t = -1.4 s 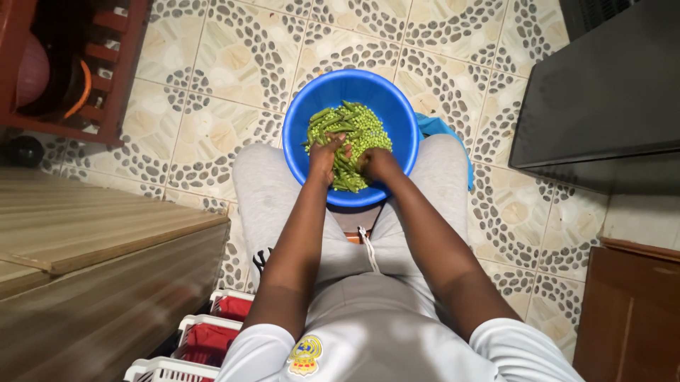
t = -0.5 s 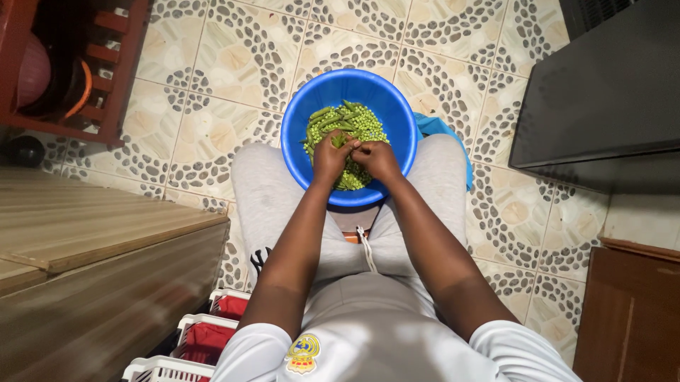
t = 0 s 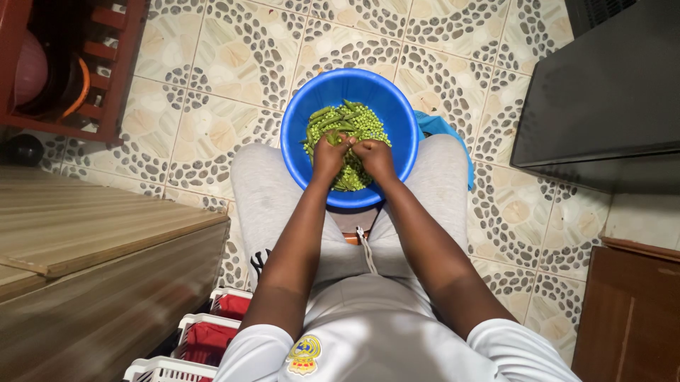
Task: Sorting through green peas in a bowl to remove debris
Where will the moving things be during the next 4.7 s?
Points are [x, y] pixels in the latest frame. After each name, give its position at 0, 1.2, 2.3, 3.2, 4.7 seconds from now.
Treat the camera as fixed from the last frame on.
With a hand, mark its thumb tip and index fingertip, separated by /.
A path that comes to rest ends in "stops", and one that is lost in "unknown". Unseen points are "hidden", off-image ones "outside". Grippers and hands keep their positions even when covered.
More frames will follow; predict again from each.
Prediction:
handful of empty pea pods: [335, 139] [332, 141] [322, 143] [325, 138] [334, 140]
left hand: [355, 139]/[347, 138] [345, 143]/[344, 131] [325, 117]/[310, 134] [342, 130]/[336, 134] [351, 131]/[347, 132]
right hand: [356, 145]/[356, 153] [356, 144]/[356, 134] [350, 121]/[348, 115] [354, 141]/[354, 140] [353, 133]/[352, 138]

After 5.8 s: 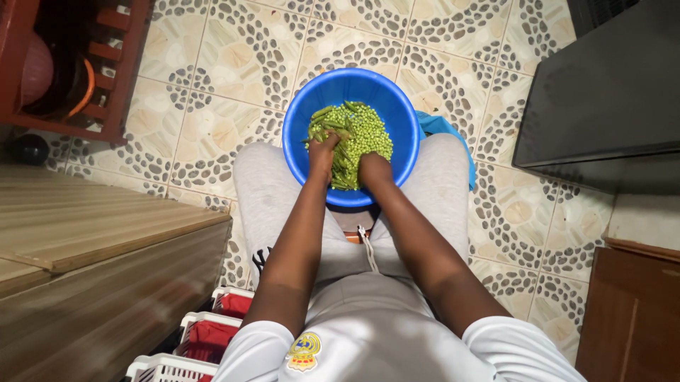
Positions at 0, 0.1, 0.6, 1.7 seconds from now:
left hand: [342, 133]/[337, 130] [340, 133]/[338, 130] [363, 146]/[354, 152] [358, 137]/[355, 139]
right hand: [362, 169]/[365, 169] [365, 166]/[367, 167] [364, 136]/[361, 135] [356, 135]/[349, 131]

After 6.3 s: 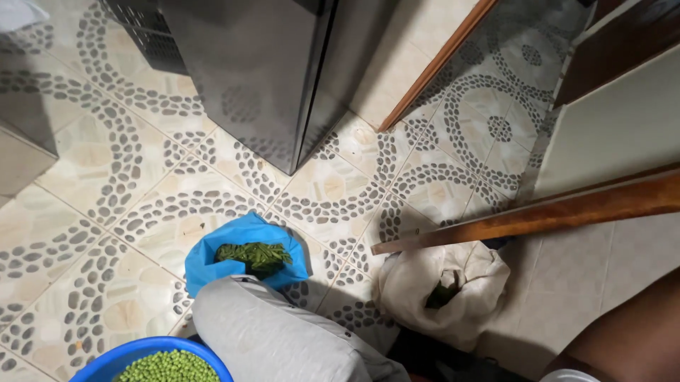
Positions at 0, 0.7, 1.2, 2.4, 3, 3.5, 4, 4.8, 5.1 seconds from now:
brown wooden door: hidden [543, 197] [506, 218] [441, 247] stops
handful of empty pea pods: hidden hidden hidden outside [253, 263] hidden hidden hidden hidden

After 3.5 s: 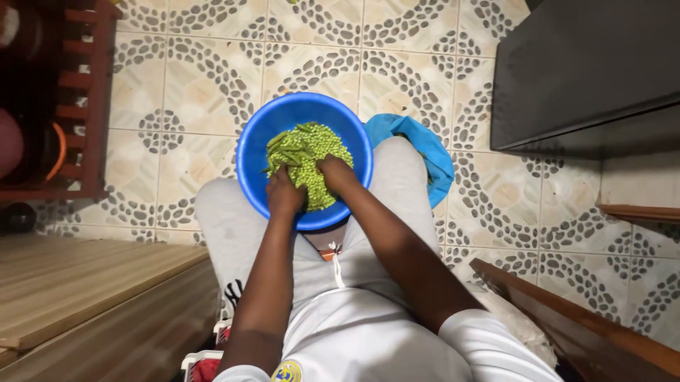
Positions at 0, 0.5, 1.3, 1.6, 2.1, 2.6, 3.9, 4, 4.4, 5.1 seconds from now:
green pea pod: hidden hidden [310, 180] [311, 174] [313, 176] [311, 173] [342, 160] [378, 137] hidden hidden
green pea pod: hidden hidden hidden hidden hidden hidden hidden hidden [292, 164] [314, 175]
left hand: [304, 185]/[283, 163] [298, 172]/[289, 167] [314, 179]/[311, 175] [311, 184]/[310, 182] [317, 180]/[314, 178] [314, 176]/[311, 173] [299, 169]/[293, 160] [290, 170]/[284, 161] [292, 173]/[297, 160] [315, 181]/[311, 171]
right hand: [324, 170]/[318, 169] [341, 155]/[329, 149] [360, 158]/[353, 148] [310, 172]/[312, 167] [310, 172]/[311, 170] [312, 168]/[317, 165] [341, 148]/[341, 147] [377, 138]/[377, 130] [442, 156]/[456, 145] [309, 171]/[315, 163]

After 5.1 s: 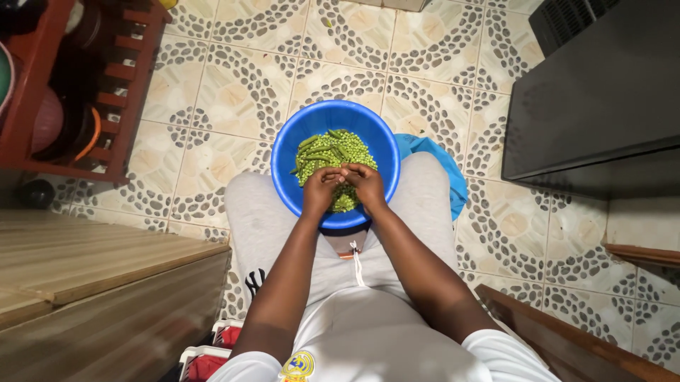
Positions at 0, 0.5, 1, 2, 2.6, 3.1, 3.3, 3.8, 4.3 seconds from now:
green pea pod: [343, 173] [338, 174] [334, 172] [336, 172] [331, 171] [329, 169] [327, 171] [317, 173] [328, 169]
left hand: [344, 178]/[342, 168] [343, 177]/[338, 173] [329, 175]/[331, 176] [335, 176]/[335, 178] [325, 171]/[329, 178] [325, 175]/[326, 172] [323, 173]/[323, 174] [314, 167]/[316, 178] [325, 161]/[324, 161]
right hand: [340, 168]/[345, 162] [351, 168]/[345, 165] [343, 166]/[339, 166] [348, 164]/[341, 166] [340, 162]/[336, 169] [327, 164]/[333, 161] [329, 166]/[333, 163] [318, 174]/[321, 175] [328, 172]/[328, 166]

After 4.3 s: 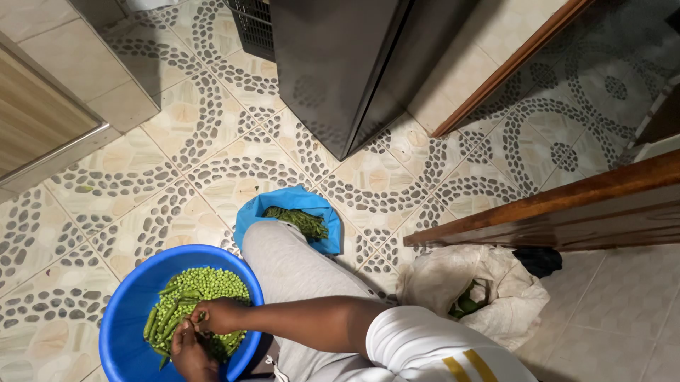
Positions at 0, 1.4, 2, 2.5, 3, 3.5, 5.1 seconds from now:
left hand: [186, 321]/[186, 320] [164, 322]/[162, 316] [187, 333]/[185, 321] [210, 328]/[213, 320] [209, 339]/[209, 327] [210, 319]/[209, 315] [194, 324]/[202, 317]
right hand: [196, 328]/[193, 321] [178, 305]/[189, 313] [182, 317]/[180, 300] [202, 301]/[202, 296] [202, 302]/[206, 295] [216, 290]/[217, 286] unknown

